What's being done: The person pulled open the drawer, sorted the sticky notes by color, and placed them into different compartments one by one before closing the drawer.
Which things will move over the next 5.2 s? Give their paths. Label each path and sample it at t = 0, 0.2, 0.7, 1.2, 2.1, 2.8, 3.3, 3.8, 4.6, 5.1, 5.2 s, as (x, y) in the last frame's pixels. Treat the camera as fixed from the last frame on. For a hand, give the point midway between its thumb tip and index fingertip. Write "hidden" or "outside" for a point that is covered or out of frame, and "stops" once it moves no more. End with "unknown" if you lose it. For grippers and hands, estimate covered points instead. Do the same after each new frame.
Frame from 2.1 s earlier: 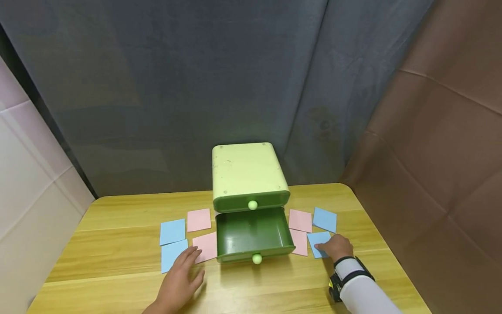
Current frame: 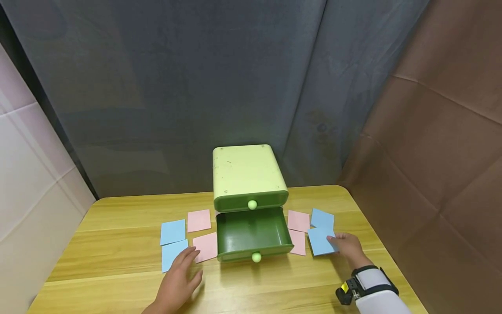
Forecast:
blue sticky note pad: (322, 241) (321, 236) (310, 223) (287, 223) (272, 236) (271, 237) stops
right hand: (337, 240) (336, 234) (324, 220) (301, 220) (280, 233) (276, 234) (274, 231) (273, 231) (277, 226) (293, 217) (297, 215)

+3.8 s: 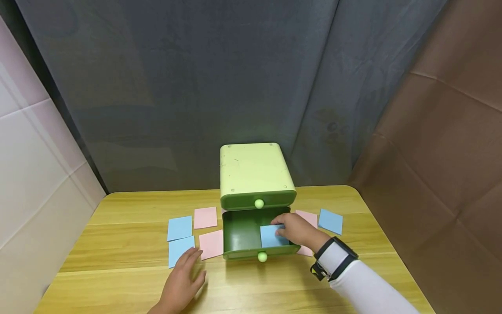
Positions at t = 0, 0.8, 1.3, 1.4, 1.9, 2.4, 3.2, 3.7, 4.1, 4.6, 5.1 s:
right hand: (279, 231) (283, 226) (300, 217) (305, 215) (329, 208) (340, 214) (334, 220) (336, 223) (338, 228) stops

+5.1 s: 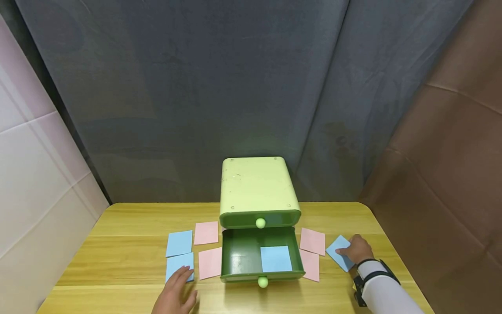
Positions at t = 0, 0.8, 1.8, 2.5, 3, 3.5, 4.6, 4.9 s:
blue sticky note pad: (341, 253) (342, 254) (346, 258) (331, 247) (316, 244) (293, 243) (276, 259) (276, 256)
right hand: (351, 250) (353, 249) (358, 251) (344, 241) (329, 237) (307, 239) (281, 253) (279, 252)

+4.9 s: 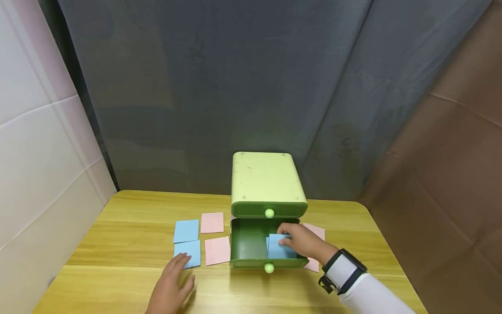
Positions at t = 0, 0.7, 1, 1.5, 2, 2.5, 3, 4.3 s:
right hand: (284, 241) (284, 240) (284, 238) (286, 237) (300, 231) (321, 236) (329, 247) (333, 258)

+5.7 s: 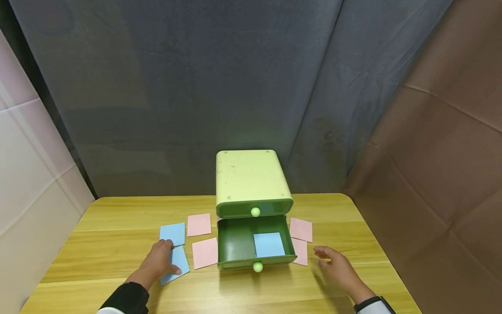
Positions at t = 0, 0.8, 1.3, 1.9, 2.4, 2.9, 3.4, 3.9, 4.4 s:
blue sticky note pad: (174, 264) (174, 266) (174, 267) (186, 256) (201, 247) (227, 240) (235, 244) (240, 247) (240, 248)
left hand: (182, 262) (181, 261) (180, 261) (191, 253) (205, 247) (230, 242) (239, 245) (248, 247) (250, 248)
right hand: (321, 256) (313, 259) (310, 259) (313, 260) (316, 260) (319, 260) (321, 260) stops

